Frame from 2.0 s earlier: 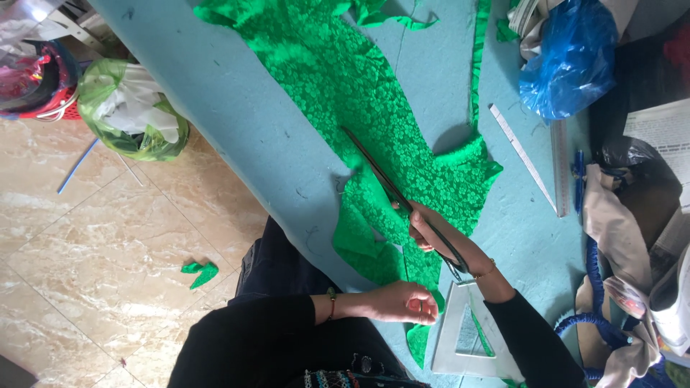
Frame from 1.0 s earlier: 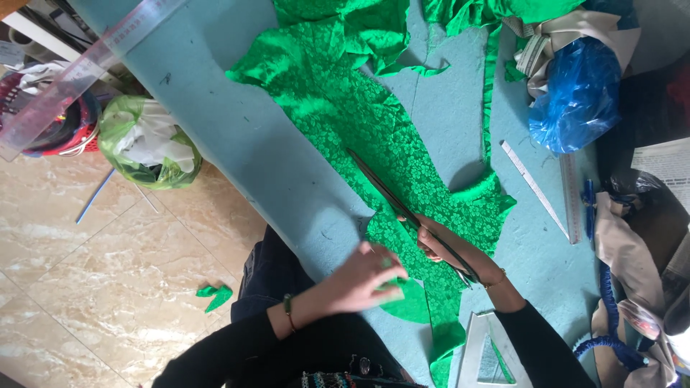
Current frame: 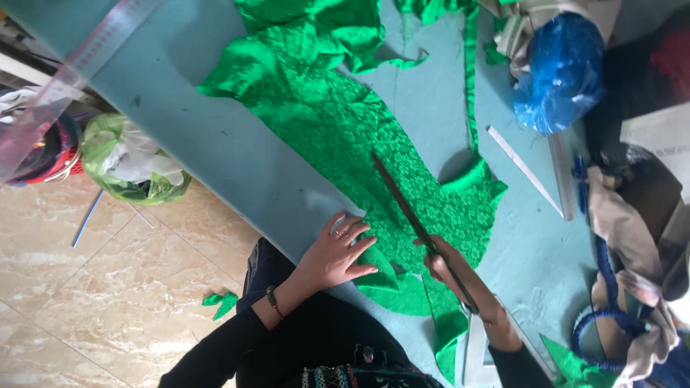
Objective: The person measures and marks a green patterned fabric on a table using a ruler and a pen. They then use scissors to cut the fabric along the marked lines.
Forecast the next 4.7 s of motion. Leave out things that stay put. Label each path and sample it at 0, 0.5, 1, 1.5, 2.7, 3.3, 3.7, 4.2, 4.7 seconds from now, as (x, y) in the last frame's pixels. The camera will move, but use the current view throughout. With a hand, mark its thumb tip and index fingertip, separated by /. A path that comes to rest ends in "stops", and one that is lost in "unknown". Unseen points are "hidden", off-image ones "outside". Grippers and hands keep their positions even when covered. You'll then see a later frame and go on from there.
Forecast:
large black tailor's scissors: (417, 228) (440, 297) (442, 277) (452, 268) (436, 262) (444, 273) (518, 285) (573, 304) (529, 296)
large green floral fabric: (361, 145) (368, 158) (377, 158) (372, 154) (375, 162) (383, 169) (380, 167) (379, 169) (374, 189)
irregular green fabric scrap: hidden hidden (405, 306) (400, 298) (400, 299) (427, 303) (455, 308) (511, 297) (496, 297)
left hand: (378, 270)/(373, 238) (381, 279)/(382, 277) (380, 309)/(365, 281) (380, 271)/(380, 268) (383, 273)/(383, 272) (423, 317)/(428, 315) (373, 238)/(359, 214) (414, 279)/(403, 284) (354, 237)/(348, 233)
right hand: (432, 257)/(414, 242) (464, 330)/(427, 303) (471, 306)/(441, 282) (479, 291)/(452, 266) (455, 280)/(431, 258) (445, 319)/(433, 284) (496, 315)/(496, 309) (553, 317)/(573, 310) (512, 313)/(531, 303)

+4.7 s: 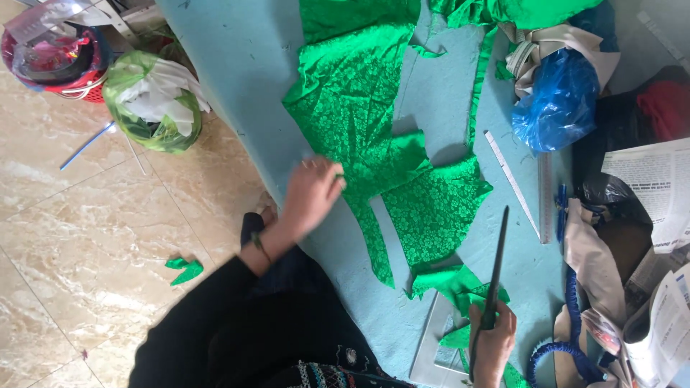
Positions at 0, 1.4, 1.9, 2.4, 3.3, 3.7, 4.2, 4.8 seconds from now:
large black tailor's scissors: (493, 295) (417, 278) (417, 281) (397, 247) (398, 248) (399, 245) (400, 240) (387, 219)
irregular green fabric scrap: (461, 293) (476, 279) stops
left hand: (342, 180)/(338, 174) (355, 249)/(361, 234) (374, 230)/(364, 234) (375, 234)/(368, 234) stops
right hand: (474, 308)/(494, 303) (441, 310)/(411, 292) (428, 305)/(413, 283) (414, 270)/(391, 250) (412, 269)/(394, 252) (413, 263)/(398, 248) (412, 257)/(398, 241) (402, 238)/(390, 228)

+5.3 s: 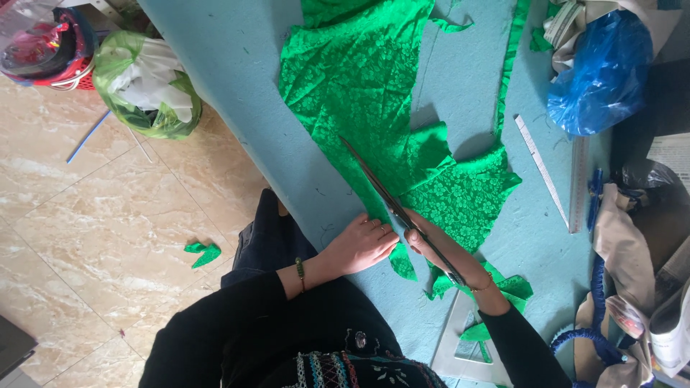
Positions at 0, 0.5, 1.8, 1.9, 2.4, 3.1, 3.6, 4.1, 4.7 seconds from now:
large black tailor's scissors: (392, 207) (385, 196) (366, 170) (361, 164) (356, 155) (343, 142) (341, 137) (338, 133) (509, 223)
large green floral fabric: (386, 138) (385, 136) (384, 130) (384, 129) (384, 125) (383, 121) (383, 120) (384, 117) (390, 135)
narrow green fabric strip: (376, 210) (372, 205) (357, 185) (355, 184) (352, 176) (346, 171) (346, 170) (346, 169) (372, 207)
right hand: (408, 229)/(391, 209) (395, 216)/(382, 202) (365, 185)/(361, 170) (361, 179)/(357, 164) (360, 169)/(355, 161) (346, 154)/(344, 148) (345, 153)/(340, 148) (343, 147)/(336, 145) (488, 230)/(512, 226)

